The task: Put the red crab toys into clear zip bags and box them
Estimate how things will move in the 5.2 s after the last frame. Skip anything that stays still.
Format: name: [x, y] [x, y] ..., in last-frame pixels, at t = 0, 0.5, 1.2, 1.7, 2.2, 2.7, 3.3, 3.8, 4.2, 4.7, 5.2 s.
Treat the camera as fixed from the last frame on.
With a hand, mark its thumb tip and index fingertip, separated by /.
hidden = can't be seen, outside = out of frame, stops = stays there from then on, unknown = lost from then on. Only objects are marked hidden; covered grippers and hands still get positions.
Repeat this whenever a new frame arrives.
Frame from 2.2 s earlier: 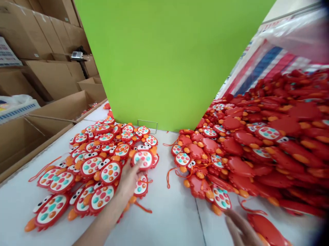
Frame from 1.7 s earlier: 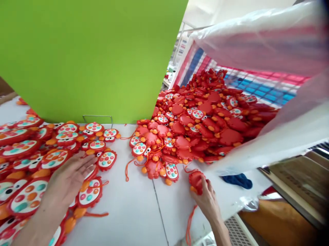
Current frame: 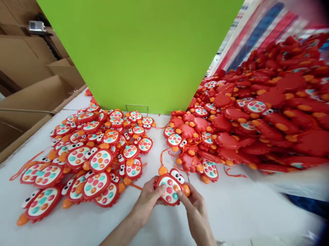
red crab toy: [169, 189] [167, 193] [162, 190] [154, 178] [128, 132] [131, 128] stops
red crab toy: hidden hidden hidden hidden hidden hidden [171, 155] [165, 173] [166, 182] [161, 182] [160, 183]
red crab toy: [174, 139] [174, 139] [174, 139] [174, 139] [174, 139] [174, 139] [160, 146] [163, 149] stops
left hand: [167, 184]/[170, 182] [171, 194]/[167, 185] [159, 180]/[161, 183] [153, 177]/[149, 168] [129, 136]/[127, 134] [131, 130]/[130, 128] [165, 153]/[162, 141] [161, 165]/[163, 168] [165, 179]/[165, 172] [158, 175]/[159, 173] [155, 173]/[159, 172]
right hand: [178, 188]/[176, 184] [176, 185]/[173, 182] [177, 184]/[171, 178] [173, 179]/[173, 171] [185, 150]/[188, 147] [187, 138]/[187, 141] [191, 139]/[192, 148] [196, 159]/[193, 155] [173, 175]/[171, 177] [173, 179]/[168, 174] [172, 180]/[167, 174]

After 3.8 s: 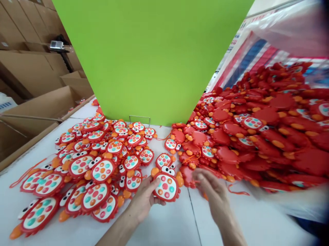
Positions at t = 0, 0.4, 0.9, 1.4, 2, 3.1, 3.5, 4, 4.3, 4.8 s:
red crab toy: [166, 187] [166, 196] [161, 196] [161, 197] [161, 200] [159, 205] [158, 200] [155, 203] stops
left hand: [162, 178]/[163, 181] [165, 192]/[166, 185] [158, 188]/[160, 186] [155, 185]/[159, 185] [156, 188]/[160, 188] [156, 192]/[158, 189] [149, 188]/[155, 186] [149, 193]/[150, 185] [149, 192]/[150, 186] [149, 194]/[153, 189]
right hand: [196, 173]/[193, 169] [173, 188]/[172, 190] [173, 192]/[168, 187] [172, 194]/[168, 187] [174, 194]/[171, 186] [167, 193]/[167, 187] [164, 199]/[168, 186] stops

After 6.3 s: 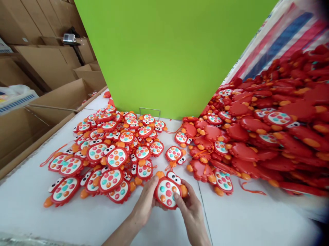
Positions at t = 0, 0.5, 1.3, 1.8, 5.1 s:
red crab toy: [169, 193] [167, 190] [121, 119] hidden hidden
red crab toy: [174, 154] [174, 154] [173, 153] [175, 153] [149, 212]
left hand: [158, 176]/[164, 177] [167, 190]/[163, 174] [124, 120]/[124, 118] [159, 151]/[163, 154] [154, 216]/[149, 193]
right hand: [177, 189]/[179, 179] [177, 186]/[177, 177] [173, 162]/[175, 148] [182, 163]/[173, 150] [167, 204]/[162, 191]

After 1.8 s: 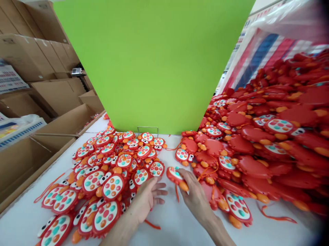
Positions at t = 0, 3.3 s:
red crab toy: [176, 176] outside
left hand: [158, 176]/[162, 179] outside/[149, 233]
right hand: [185, 187]/[174, 172] outside/[164, 228]

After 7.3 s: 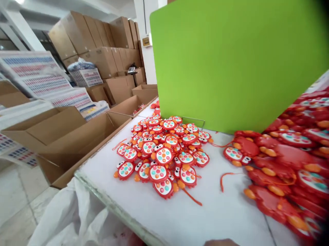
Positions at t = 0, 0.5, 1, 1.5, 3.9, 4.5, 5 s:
stack of clear zip bags: hidden [191, 234] [197, 235] [200, 236] [201, 240] [204, 242] [206, 242]
white plastic tie strip: hidden [180, 210] [189, 244] [205, 239] outside outside [205, 196]

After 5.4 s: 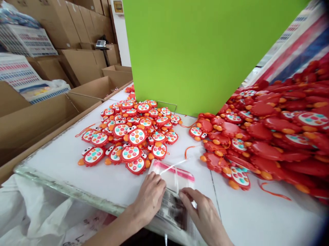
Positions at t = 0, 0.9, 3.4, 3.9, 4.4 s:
stack of clear zip bags: [171, 200] [168, 200] [158, 200] stops
white plastic tie strip: [172, 167] [185, 149] hidden hidden [235, 222]
left hand: [164, 186]/[166, 192] [148, 185]/[147, 174] [155, 177]/[154, 175] [172, 191]/[166, 163] unknown
right hand: [180, 192]/[179, 197] [205, 198]/[203, 190] unknown

